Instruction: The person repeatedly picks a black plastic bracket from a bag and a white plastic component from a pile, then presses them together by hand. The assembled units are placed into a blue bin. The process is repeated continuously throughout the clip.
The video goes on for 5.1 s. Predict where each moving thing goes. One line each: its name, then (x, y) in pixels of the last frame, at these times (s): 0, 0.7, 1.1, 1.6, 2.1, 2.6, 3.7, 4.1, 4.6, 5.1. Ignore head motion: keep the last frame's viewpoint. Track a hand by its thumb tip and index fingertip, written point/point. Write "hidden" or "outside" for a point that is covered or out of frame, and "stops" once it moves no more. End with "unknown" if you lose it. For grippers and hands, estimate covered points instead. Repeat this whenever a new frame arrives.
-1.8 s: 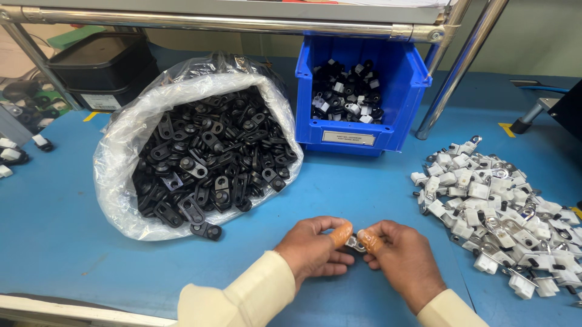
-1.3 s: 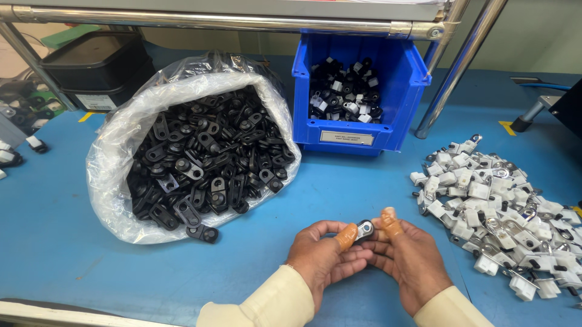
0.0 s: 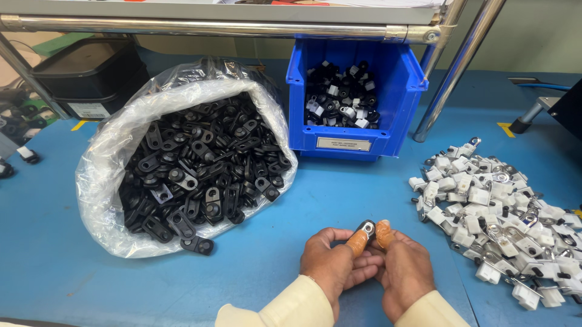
black bracket and white block assembly: (366, 233) (369, 247) (365, 246) (372, 234) (348, 210) hidden hidden hidden hidden hidden
left hand: (356, 241)/(358, 237) (370, 246)/(361, 251) (345, 253)/(356, 247) (371, 256)/(363, 226) (325, 262)/(321, 253) (340, 198)/(343, 188) (340, 208)/(340, 217) (351, 227)/(359, 201) (360, 239)/(364, 227) (348, 255)/(346, 240)
right hand: (386, 229)/(374, 233) (385, 219)/(375, 234) (376, 258)/(366, 234) (390, 230)/(379, 229) (362, 192)/(359, 198) (364, 183)/(341, 188) (334, 240)/(336, 196) (352, 211)/(336, 206) (358, 219)/(344, 196) (351, 241)/(352, 218)

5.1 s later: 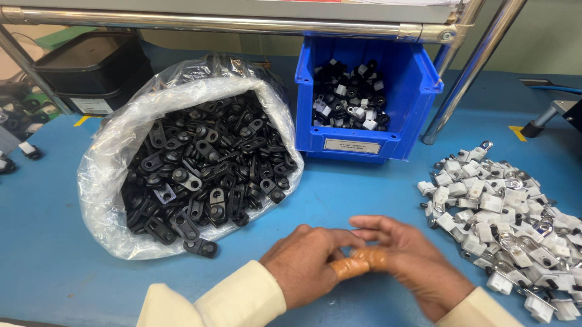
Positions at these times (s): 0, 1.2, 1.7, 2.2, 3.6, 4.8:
black plastic bracket: hidden hidden (319, 242) (377, 261) (371, 251) (390, 258)
white plastic block with metal tab: (426, 188) (382, 220) (379, 222) (389, 249) (382, 251) (389, 240)
left hand: (357, 269)/(354, 251) (250, 155)/(245, 144) (316, 240)/(320, 228) (371, 255)/(363, 244) (365, 244)/(362, 253) (385, 253)/(368, 257)
right hand: (358, 251)/(359, 226) (373, 230)/(380, 207) (371, 228)/(380, 214) (385, 257)/(385, 245) (379, 259)/(378, 238) (391, 246)/(385, 230)

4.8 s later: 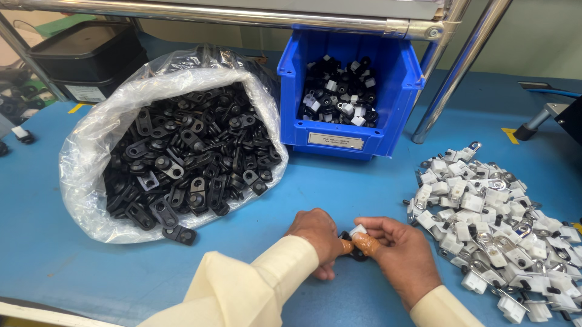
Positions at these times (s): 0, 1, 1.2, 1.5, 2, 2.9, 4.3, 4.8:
black plastic bracket: (355, 250) (342, 242) (351, 248) (349, 247) (349, 247) (347, 251) hidden hidden
white plastic block with metal tab: (358, 233) (350, 240) (348, 235) (349, 230) (351, 228) (350, 233) (344, 241) (341, 245)
left hand: (350, 244)/(334, 248) (337, 240)/(332, 249) (338, 235)/(330, 241) (340, 232)/(331, 238) (337, 246)/(336, 248) (339, 237)/(337, 249) (329, 242)/(329, 250) (328, 237)/(323, 246)
right hand: (359, 239)/(355, 223) (349, 247)/(346, 227) (345, 241)/(343, 222) (343, 237)/(343, 218) (357, 237)/(346, 221) (349, 238)/(345, 220) (342, 251)/(346, 233) (339, 250)/(339, 231)

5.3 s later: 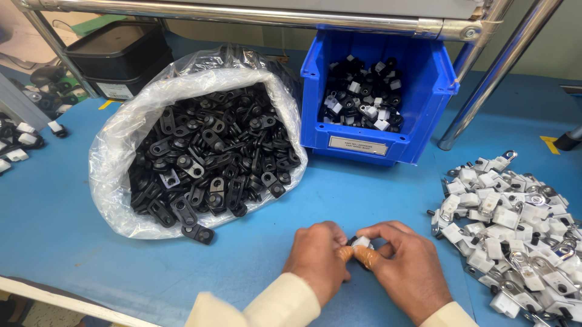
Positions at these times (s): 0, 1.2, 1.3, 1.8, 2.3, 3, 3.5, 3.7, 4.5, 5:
black plastic bracket: (356, 254) (356, 256) (356, 258) (353, 261) (356, 271) (348, 278) (345, 278) (341, 267) (341, 266) (328, 246)
white plastic block with metal tab: (362, 243) (363, 238) (362, 239) (360, 249) (361, 266) (351, 270) (347, 267) (345, 262) (336, 254) (330, 241)
left hand: (341, 252)/(341, 247) (356, 252)/(343, 250) (353, 257)/(343, 241) (357, 263)/(343, 260) (350, 289)/(348, 283) (347, 282)/(345, 288) (350, 283)/(346, 293) (350, 279)/(345, 283) (333, 272)/(335, 249) (335, 256)/(329, 240)
right hand: (357, 250)/(362, 236) (356, 240)/(359, 226) (356, 241)/(361, 236) (364, 245)/(362, 251) (360, 249)/(361, 256) (348, 255)/(352, 260) (348, 252)/(350, 257) (346, 249)/(354, 251) (353, 250)/(350, 264) (348, 259)/(348, 242)

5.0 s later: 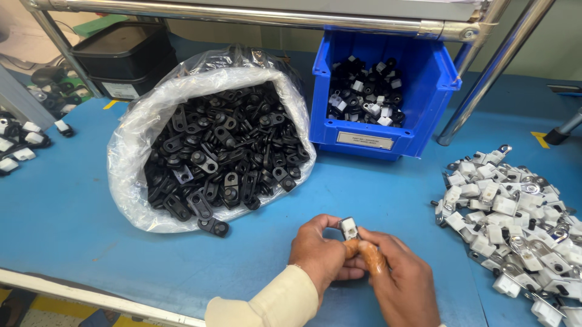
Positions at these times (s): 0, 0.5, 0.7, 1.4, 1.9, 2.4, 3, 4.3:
black plastic bracket: (347, 233) (352, 231) (354, 229) (365, 250) (375, 251) (376, 257) (375, 249) (376, 239)
white plastic block with metal tab: (349, 228) (355, 227) (358, 226) (364, 246) (366, 245) (375, 252) (373, 255) (377, 243)
left hand: (357, 241)/(348, 227) (363, 236)/(352, 227) (367, 235)/(354, 224) (365, 241)/(356, 244) (374, 249)/(367, 250) (378, 245)/(370, 248) (383, 261)/(375, 248) (376, 235)/(381, 250)
right hand: (369, 244)/(366, 229) (376, 233)/(369, 241) (377, 228)/(369, 234) (377, 237)/(373, 242) (389, 241)/(381, 246) (387, 245)/(380, 245) (392, 229)/(385, 243) (389, 227)/(379, 238)

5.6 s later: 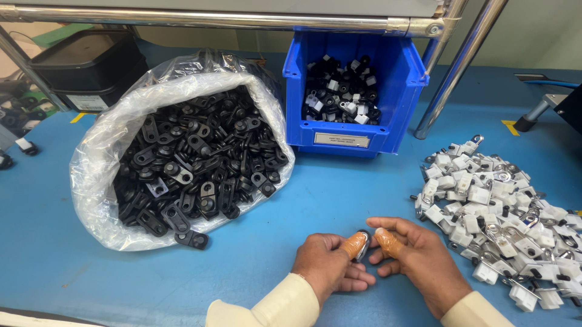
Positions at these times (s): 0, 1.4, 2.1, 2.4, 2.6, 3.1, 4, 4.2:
black plastic bracket: (361, 244) (358, 236) (344, 136) hidden hidden hidden hidden hidden
white plastic block with metal tab: (362, 247) (362, 239) (337, 136) hidden hidden hidden hidden hidden
white plastic block with metal tab: (486, 273) (486, 273) (486, 273) (486, 273) (486, 273) (473, 273) (486, 269) (497, 272)
left hand: (359, 238)/(360, 253) (370, 257)/(348, 220) (311, 259)/(306, 238) (271, 238)/(274, 230) (236, 216)/(241, 210) (273, 232)/(279, 226) (268, 242)/(274, 236) (268, 238)/(273, 233)
right hand: (379, 232)/(368, 227) (377, 229)/(368, 227) (365, 132)/(363, 129) (391, 221)/(389, 215) (465, 268)/(480, 252) (473, 296)/(498, 287) (473, 281)/(484, 258) (476, 278)/(490, 257)

